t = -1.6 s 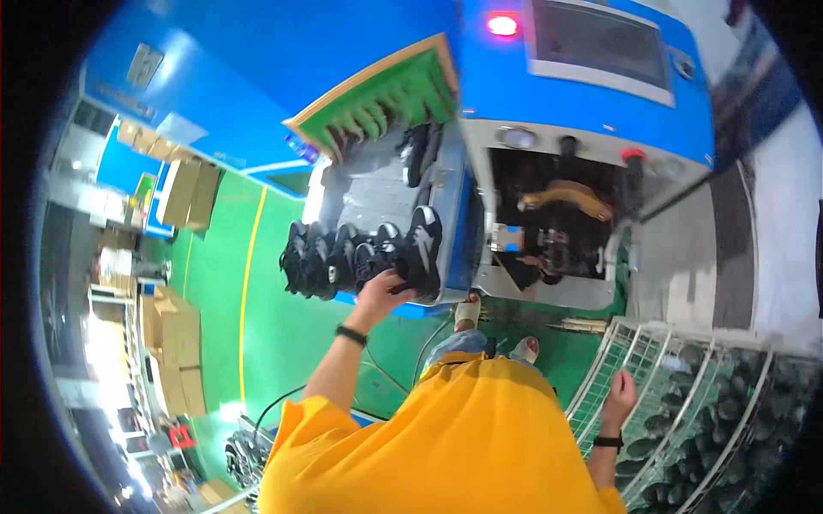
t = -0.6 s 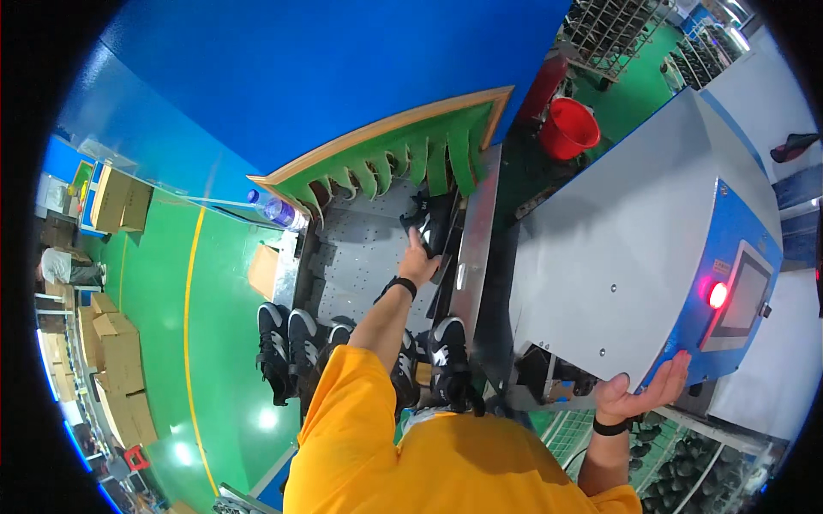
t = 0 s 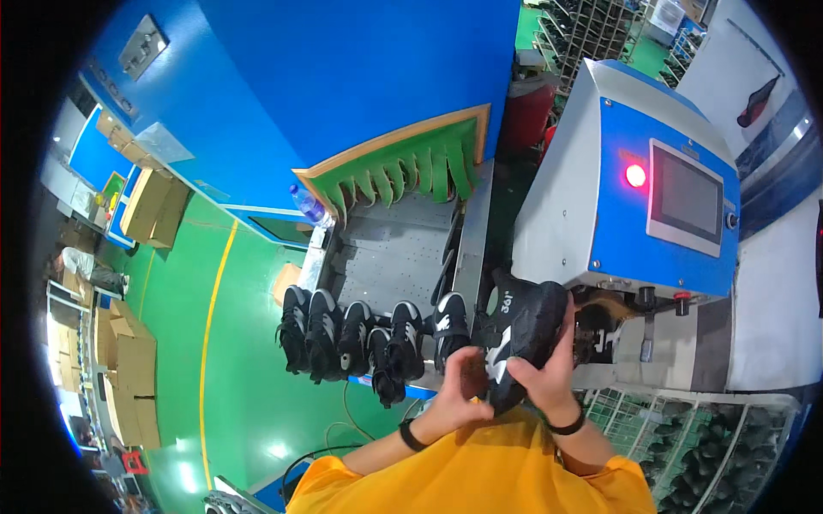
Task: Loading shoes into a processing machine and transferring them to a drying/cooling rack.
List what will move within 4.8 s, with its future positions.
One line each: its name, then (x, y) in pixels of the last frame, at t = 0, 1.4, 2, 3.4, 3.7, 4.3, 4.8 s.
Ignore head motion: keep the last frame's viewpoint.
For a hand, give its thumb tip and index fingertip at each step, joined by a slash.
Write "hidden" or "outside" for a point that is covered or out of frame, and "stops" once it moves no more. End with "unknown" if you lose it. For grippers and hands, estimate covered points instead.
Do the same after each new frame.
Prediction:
black and grey sneaker: (521, 341) (597, 352) (603, 351) (567, 445) (579, 451) (580, 446) (446, 382)
dark green shoe last: hidden hidden hidden (604, 463) outside hidden hidden
left hand: (495, 391)/(473, 343) (509, 400)/(503, 397) (526, 377)/(517, 381) (561, 438)/(549, 429) (587, 452)/(576, 438) (576, 449)/(564, 432) (426, 413)/(421, 401)
right hand: (512, 363)/(565, 292) (582, 346)/(607, 309) (586, 357)/(618, 330) (581, 486)/(604, 484) outside (585, 513)/outside (562, 425)/(563, 411)

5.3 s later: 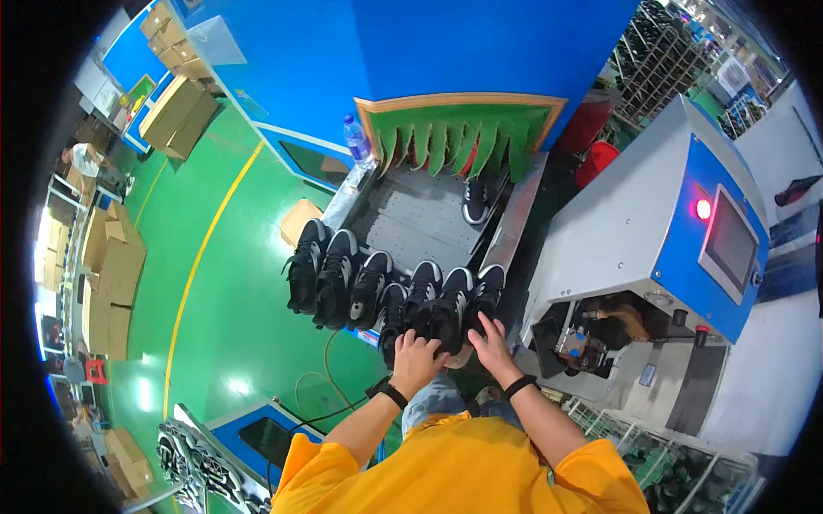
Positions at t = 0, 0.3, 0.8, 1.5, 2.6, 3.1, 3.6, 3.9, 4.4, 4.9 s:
black and grey sneaker: hidden hidden hidden (419, 170) (506, 321) (582, 387) (600, 406) (601, 367) (604, 355) (587, 405)
dark green shoe last: hidden hidden hidden hidden (470, 331) (559, 358) (593, 373) (595, 368) (600, 361) (604, 354)
left hand: (448, 354)/(441, 341) (450, 351)/(442, 337) (445, 351)/(436, 343) (422, 150)/(417, 139) (473, 267)/(494, 307) (568, 413)/(573, 360) (570, 415)/(555, 427) (552, 366)/(549, 376) (544, 365)/(543, 372) (568, 385)/(560, 405)
right hand: (471, 333)/(484, 311) (469, 336)/(482, 317) (510, 369)/(509, 349) (655, 317)/(684, 302) (505, 359)/(537, 286) (597, 375)/(586, 348) (613, 396)/(632, 370) (595, 357)/(627, 325) (602, 341)/(636, 319) (567, 419)/(600, 401)

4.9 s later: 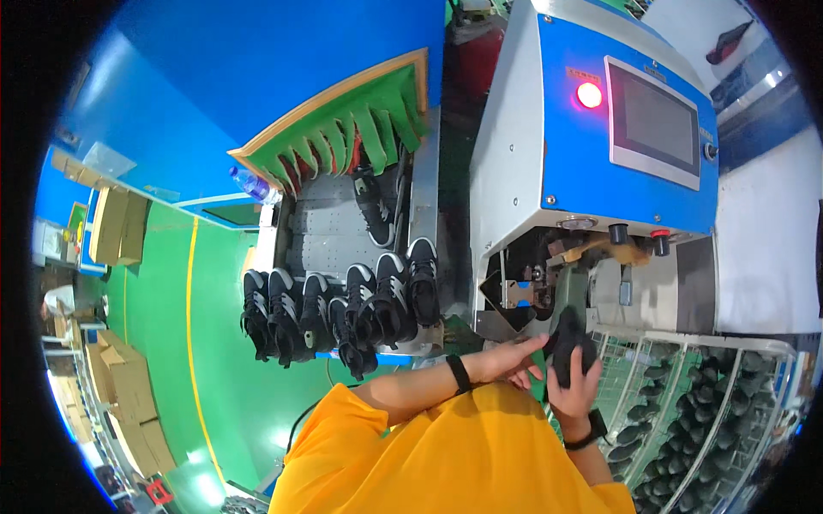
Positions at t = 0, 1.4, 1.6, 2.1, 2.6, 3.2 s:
black and grey sneaker: (423, 280) (423, 280) (423, 280) (423, 280) (418, 287) (412, 295)
black and grey sneaker: (570, 350) (543, 390) (520, 381) (422, 334) (423, 290) (406, 400)
left hand: (544, 335)/(546, 355) (540, 391)/(531, 385) (508, 391)/(499, 375) (386, 362)/(383, 354) (425, 344)/(413, 332) (400, 451)/(389, 438)
right hand: (556, 370)/(581, 343) (565, 499)/(566, 503) (575, 489)/(579, 492) (530, 378)/(527, 364) (455, 314)/(452, 300) (429, 328)/(431, 317)

